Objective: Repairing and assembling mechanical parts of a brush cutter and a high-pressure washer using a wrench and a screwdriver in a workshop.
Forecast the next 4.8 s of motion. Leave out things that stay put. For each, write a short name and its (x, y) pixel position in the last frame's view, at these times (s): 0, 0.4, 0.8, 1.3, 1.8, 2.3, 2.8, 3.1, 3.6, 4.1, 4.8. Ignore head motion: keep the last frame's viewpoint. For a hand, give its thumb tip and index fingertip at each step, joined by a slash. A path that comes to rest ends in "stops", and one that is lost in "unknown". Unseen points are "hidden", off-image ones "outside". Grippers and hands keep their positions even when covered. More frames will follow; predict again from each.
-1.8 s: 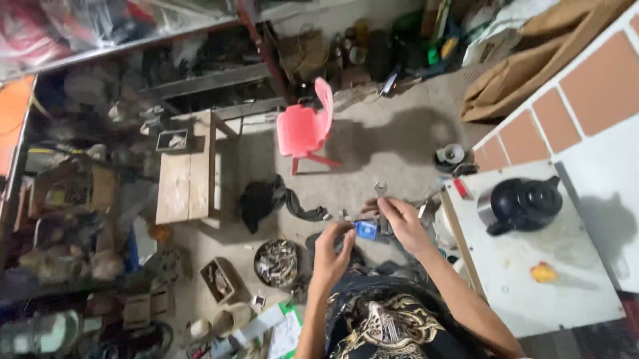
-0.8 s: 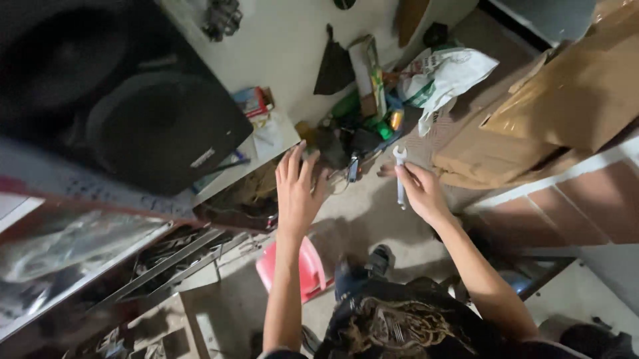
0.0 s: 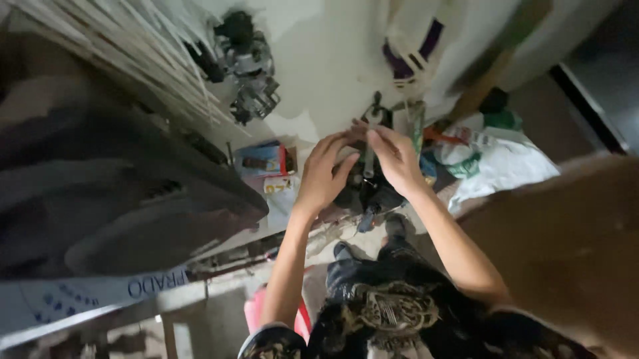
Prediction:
silver combination wrench: (370, 152) (302, 117) (264, 125) (250, 131) (247, 140) (255, 140) (269, 127) (285, 137) (304, 166) (335, 191) outside
metal motor assembly with black attachments: (243, 55) (243, 55) (248, 46) (251, 49) (257, 55) (279, 63) (327, 70) (333, 93) (354, 116) (363, 154) (337, 300)
left hand: (355, 153)/(349, 133) (313, 126)/(308, 118) (271, 126)/(271, 128) (256, 133)/(258, 137) (253, 142)/(251, 143) (259, 141)/(260, 143) (275, 133)/(277, 135) (302, 130)/(297, 129) (310, 154)/(311, 160) (338, 185)/(338, 192) outside
right hand: (370, 131)/(359, 126) (304, 110)/(291, 110) (246, 73)/(254, 27) (242, 70)/(250, 24) (247, 75)/(254, 31) (262, 91)/(285, 41) (309, 96)/(350, 64) (329, 103)/(350, 88) (358, 126)/(364, 114) (372, 165)/(377, 132) (350, 317)/(318, 298)

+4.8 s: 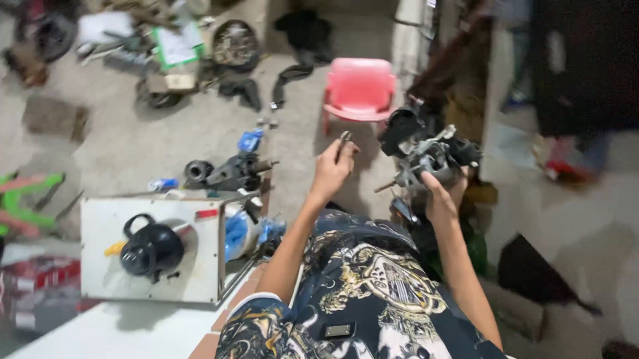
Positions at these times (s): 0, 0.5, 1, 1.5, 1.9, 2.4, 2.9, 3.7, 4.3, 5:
silver combination wrench: (341, 147) (276, 132) (271, 62) outside outside outside outside outside stops
metal motor assembly with black attachments: (431, 162) (347, 93) (333, 23) outside outside outside outside outside outside outside
small pink plastic chair: (359, 90) (359, 90) (359, 90) (359, 90) (359, 90) (359, 90) (359, 90) (359, 90) (359, 90) (350, 74)
left hand: (350, 141)/(355, 147) (270, 122)/(277, 111) (261, 47)/(277, 47) outside outside outside outside outside (345, 19)/(358, 28) (353, 64)/(356, 80)
right hand: (426, 170)/(453, 145) (343, 110)/(358, 79) (333, 33)/(348, 9) outside outside outside outside outside (348, 37)/(360, 39) (332, 72)/(352, 75)

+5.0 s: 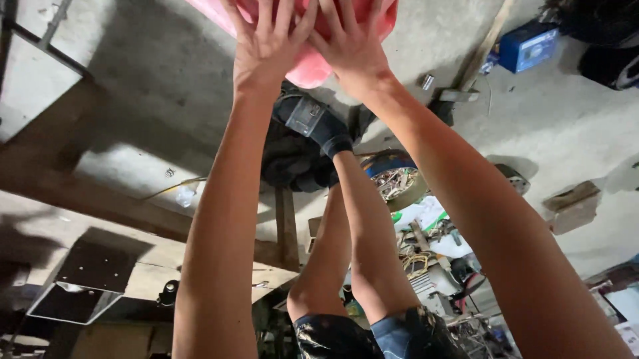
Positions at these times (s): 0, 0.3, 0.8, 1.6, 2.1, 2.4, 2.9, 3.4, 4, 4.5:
metal motor assembly with black attachments: (169, 293) (169, 293) (169, 293) (169, 293) (169, 293) (150, 292) (158, 322) (159, 319) (164, 323) (145, 338)
small pink plastic chair: (312, 25) (302, 36) (331, 81) (329, 61) stops
left hand: (278, 45)/outside (278, 43)/(292, 13) (328, 126)/(327, 107) (170, 272)/(132, 273) (156, 294)/(146, 301) (159, 287)/(150, 289) (164, 306)/(153, 308) (179, 296)/(157, 314) (172, 284)/(131, 295) (68, 328)/outside
right hand: (335, 66)/(305, 17) (326, 54)/(311, 24) (331, 122)/(329, 106) (191, 269)/(157, 266) (141, 305)/(129, 306) (146, 296)/(135, 292) (152, 310)/(145, 316) (192, 271)/(172, 297) (174, 274)/(165, 275) (97, 308)/(69, 319)

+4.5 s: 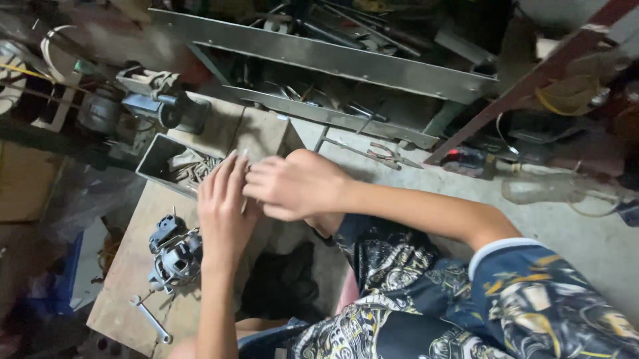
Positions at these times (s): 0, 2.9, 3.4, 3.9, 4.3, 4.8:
wooden-handled screwdriver: hidden hidden hidden hidden (123, 299) (117, 322)
right hand: (266, 213)/(260, 198) (375, 215)/(376, 208) unknown

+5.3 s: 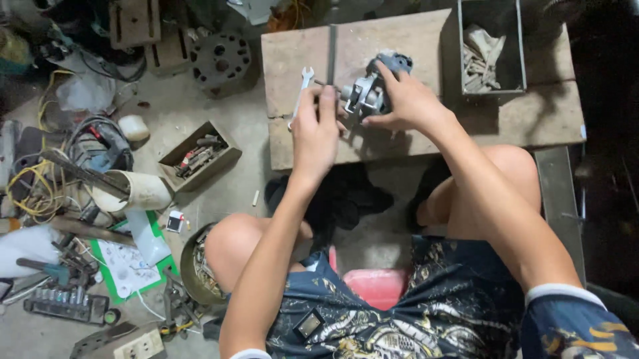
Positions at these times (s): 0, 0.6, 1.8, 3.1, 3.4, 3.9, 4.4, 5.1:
metal motor assembly with black attachments: (370, 92) (372, 99) (386, 113) (383, 112) (383, 118) (389, 114) (388, 112) (402, 107)
wooden-handled screwdriver: (329, 85) (330, 116) (343, 109) (334, 124) (336, 129) (352, 139) (337, 120) (337, 130)
left hand: (326, 91)/(332, 98) (336, 123)/(318, 124) (344, 120)/(335, 105) (334, 129)/(325, 121) (342, 136)/(329, 129) (352, 137)/(353, 157) (341, 124)/(329, 114) (344, 143)/(329, 138)
right hand: (366, 130)/(376, 68) (362, 120)/(398, 50) (399, 117)/(400, 74) (392, 120)/(393, 75) (397, 123)/(395, 77) (398, 126)/(397, 78) (397, 122)/(402, 79) (359, 139)/(347, 114)

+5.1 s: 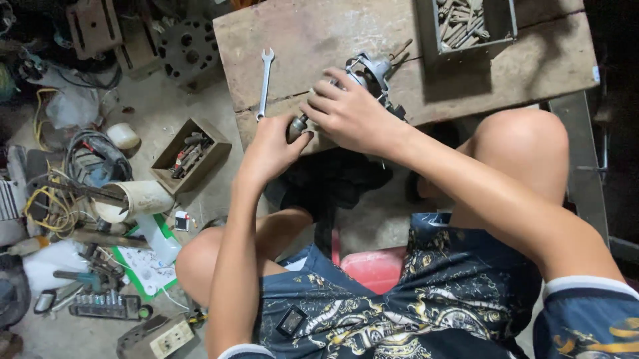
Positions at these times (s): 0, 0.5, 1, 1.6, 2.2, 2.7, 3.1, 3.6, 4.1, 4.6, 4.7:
metal motor assembly with black attachments: (367, 82) (367, 82) (350, 86) (358, 92) (354, 90) (353, 90) (355, 91) (355, 92) (356, 91) (352, 93) (350, 93)
wooden-handled screwdriver: (300, 123) (296, 115) (297, 96) (286, 116) (288, 113) (288, 113) (292, 113) (293, 111) (292, 107) (287, 109) (287, 110)
left hand: (310, 134)/(295, 131) (284, 146)/(263, 134) (275, 112)/(272, 120) (260, 127)/(255, 143) (266, 126)/(259, 140) (264, 126)/(257, 139) (279, 140)/(251, 131) (271, 139)/(254, 125) (265, 134)/(251, 128) (249, 130)/(255, 133) (241, 126)/(256, 136)
right hand: (324, 129)/(304, 105) (328, 94)/(318, 85) (359, 112)/(369, 47) (382, 97)/(372, 51) (380, 93)/(372, 46) (380, 94)/(373, 48) (382, 96)/(375, 49) (381, 98)/(375, 54) (382, 99)/(385, 42) (376, 101)/(364, 47) (375, 101)/(361, 50)

